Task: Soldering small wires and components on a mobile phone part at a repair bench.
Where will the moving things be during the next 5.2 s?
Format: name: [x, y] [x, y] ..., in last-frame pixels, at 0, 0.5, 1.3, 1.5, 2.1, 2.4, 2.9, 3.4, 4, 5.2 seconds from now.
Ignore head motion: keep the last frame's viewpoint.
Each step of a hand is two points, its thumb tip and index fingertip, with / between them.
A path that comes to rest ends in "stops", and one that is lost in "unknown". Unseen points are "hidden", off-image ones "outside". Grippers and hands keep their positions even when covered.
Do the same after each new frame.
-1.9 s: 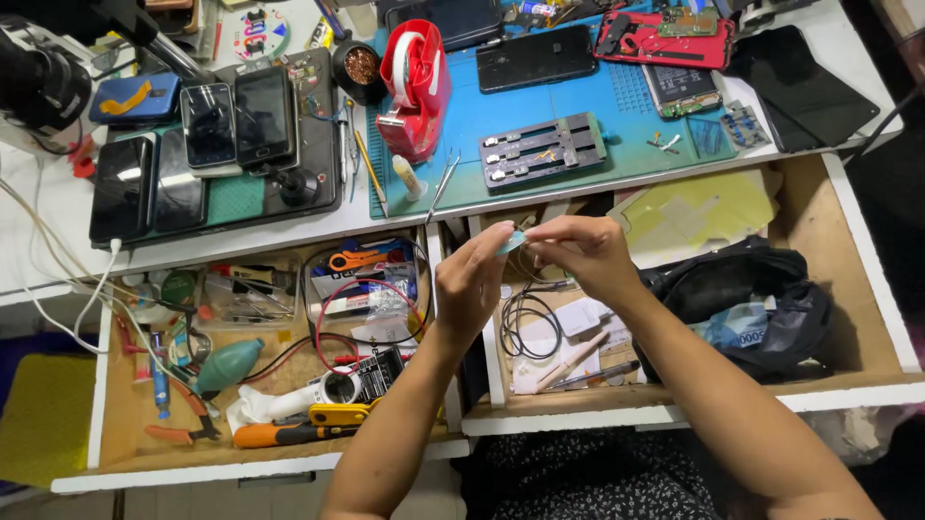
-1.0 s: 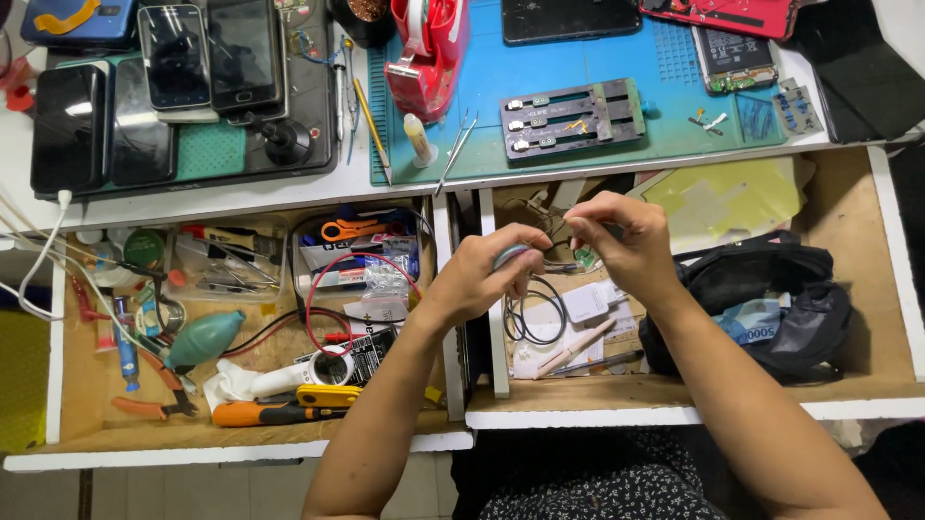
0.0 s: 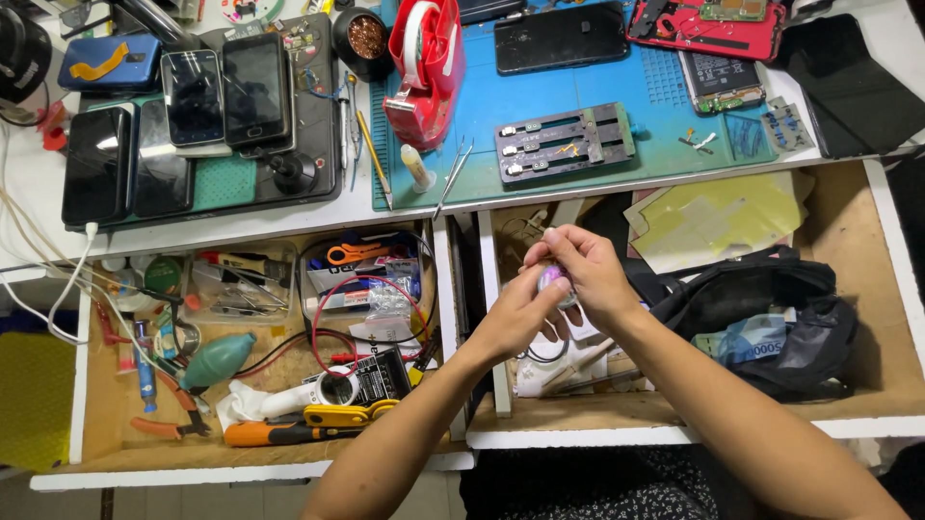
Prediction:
left hand: [567, 280]/[572, 288] [506, 244]/[519, 236] [522, 255]/[527, 246] [527, 259]/[530, 249] [527, 261]/[529, 253] [524, 258]/[533, 249] [528, 264]/[533, 254] [522, 256]/[526, 251] stops
right hand: [544, 231]/[533, 250] [549, 229]/[541, 244] [532, 256]/[533, 258] stops

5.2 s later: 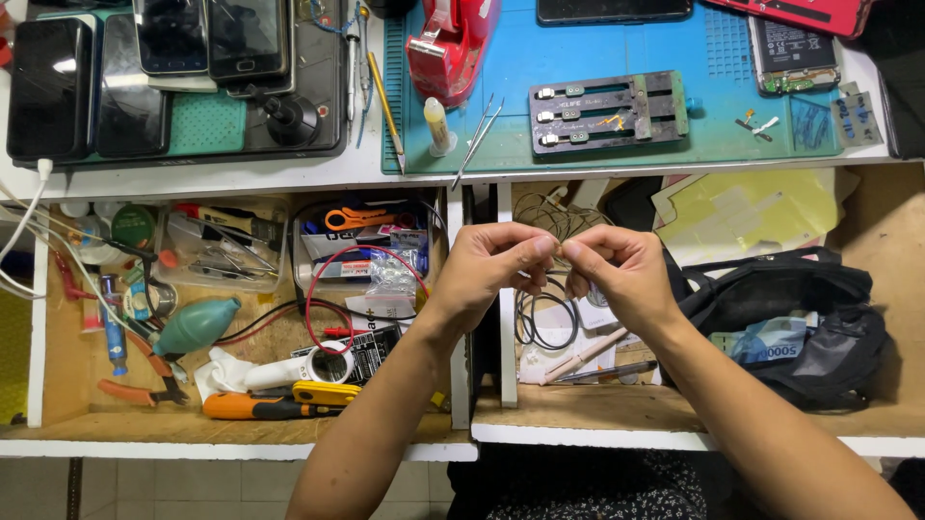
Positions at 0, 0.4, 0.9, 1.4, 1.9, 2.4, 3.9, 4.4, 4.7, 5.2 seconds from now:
small teal and purple wire spool: [596, 293] [596, 294] [595, 291] [628, 298] [611, 287] [597, 263] [633, 264] [631, 263] [633, 268] [643, 255]
metal tweezers: [477, 143] [477, 143] [477, 143] [477, 143] [477, 143] [477, 143] [496, 144] [480, 183] [384, 168] [490, 164]
yellowish flux syringe tube: [438, 126] [438, 126] [438, 126] [438, 126] [438, 126] [438, 126] [438, 126] [438, 126] [438, 126] [537, 173]
short thin copper-colored wire piece: [559, 246] [556, 250] [559, 246] [611, 221] [611, 210] [611, 208] hidden hidden hidden hidden
left hand: [549, 242]/[554, 241] [550, 246]/[552, 246] [547, 237]/[547, 232] [566, 251]/[569, 240] [567, 249]/[553, 258] [577, 269]/[559, 277] [468, 180]/[474, 182] [489, 215]/[491, 212] [426, 185]/[422, 180] [586, 175]/[566, 154]
right hand: [561, 249]/[556, 254] [562, 251]/[555, 256] [566, 241]/[555, 250] [604, 229]/[615, 247] [605, 220]/[611, 231] [614, 209]/[598, 225] [624, 207]/[618, 211] [623, 207]/[621, 213] [625, 211]/[621, 218] [630, 216]/[622, 198]

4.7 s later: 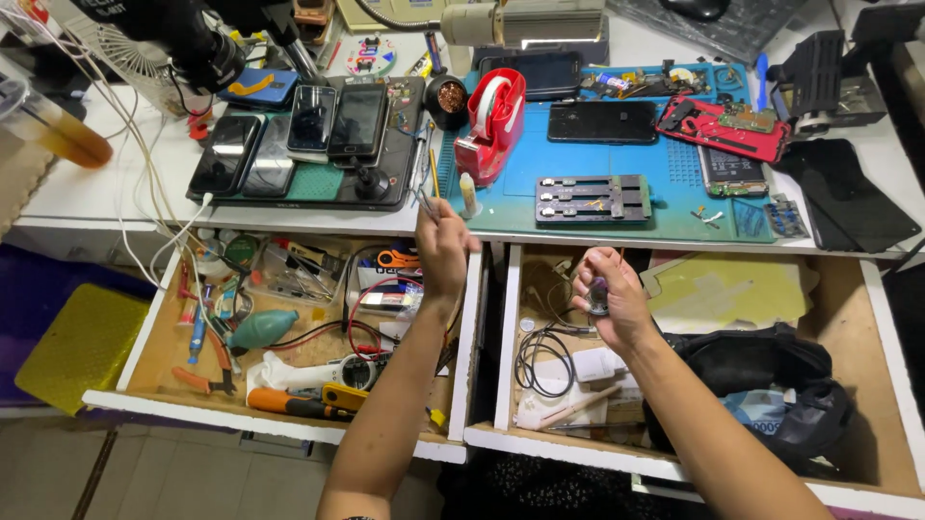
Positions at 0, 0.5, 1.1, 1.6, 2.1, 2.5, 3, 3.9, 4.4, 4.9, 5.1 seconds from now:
small teal and purple wire spool: [598, 296] [605, 288] [614, 277] hidden hidden hidden hidden [650, 258] [658, 258] stops
metal tweezers: [428, 207] [496, 208] [559, 251] [559, 236] [570, 244] [570, 243] [569, 243] [552, 227] [560, 216] stops
yellowish flux syringe tube: [468, 194] [529, 219] [585, 256] [606, 253] [608, 251] [608, 250] [605, 251] [634, 233] stops
left hand: [453, 219]/[451, 215] [557, 217]/[545, 204] [600, 264]/[601, 258] [564, 242]/[565, 227] [575, 250]/[578, 234] [575, 249]/[576, 233] [573, 249]/[574, 234] [558, 230]/[559, 216] [573, 218]/[573, 207] stops
right hand: [591, 252]/[590, 259] [593, 254]/[588, 242] [570, 275]/[575, 243] [596, 256]/[603, 230] [599, 250]/[607, 226] [599, 249]/[604, 225] [597, 251]/[601, 227] [620, 239]/[641, 214] [624, 237]/[647, 212] stops

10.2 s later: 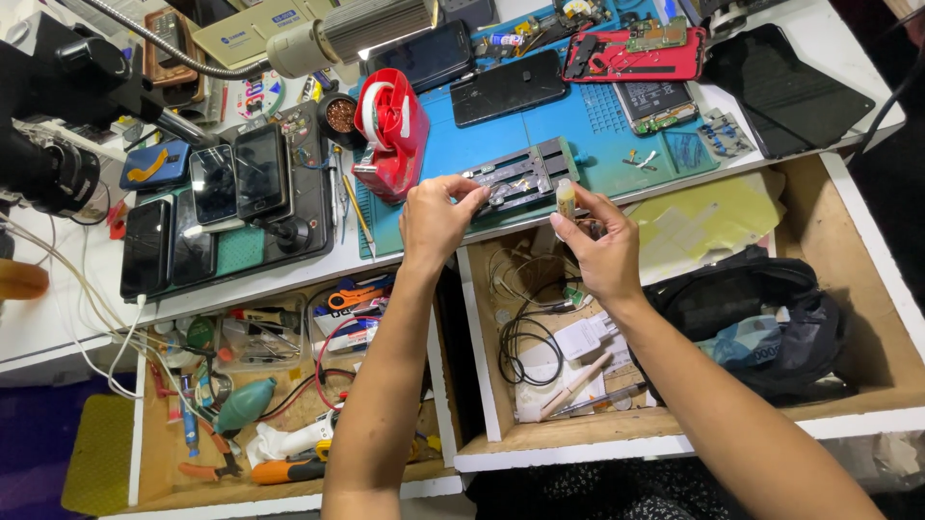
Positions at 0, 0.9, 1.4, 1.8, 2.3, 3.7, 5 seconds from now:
metal tweezers: [474, 195] [475, 194] [473, 195] [467, 190] [481, 212] [439, 199] [472, 184]
left hand: [484, 192]/[480, 191] [485, 197]/[481, 193] [483, 197]/[479, 191] [475, 189]/[471, 178] [471, 215]/[477, 201] [461, 190]/[466, 184] [484, 181]/[487, 177]

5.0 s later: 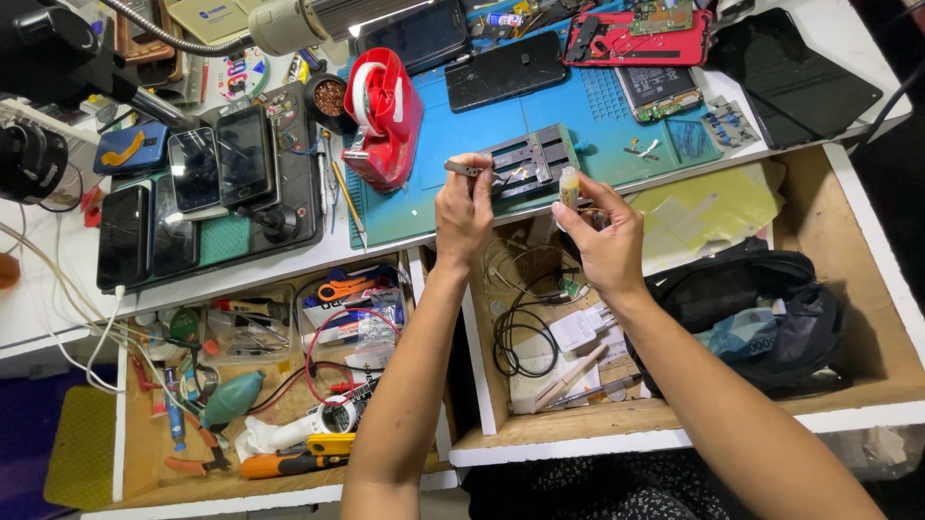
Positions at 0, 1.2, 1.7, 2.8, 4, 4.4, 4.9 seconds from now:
metal tweezers: [471, 172] [474, 171] [473, 172] [473, 166] [468, 169] [424, 186] [388, 242]
yellowish flux syringe tube: [568, 191] [569, 190] [569, 190] [569, 190] [570, 191] [572, 188] [554, 204]
left hand: [484, 169]/[487, 165] [490, 170]/[492, 166] [487, 171]/[488, 168] [489, 167]/[492, 165] [483, 169]/[488, 167] [448, 178]/[452, 176] [391, 247]/[396, 214]
right hand: [553, 206]/[570, 169] [553, 205]/[571, 170] [550, 205]/[570, 169] [551, 206]/[569, 170] [550, 205]/[568, 170] [551, 206]/[570, 168] [536, 219]/[548, 183]

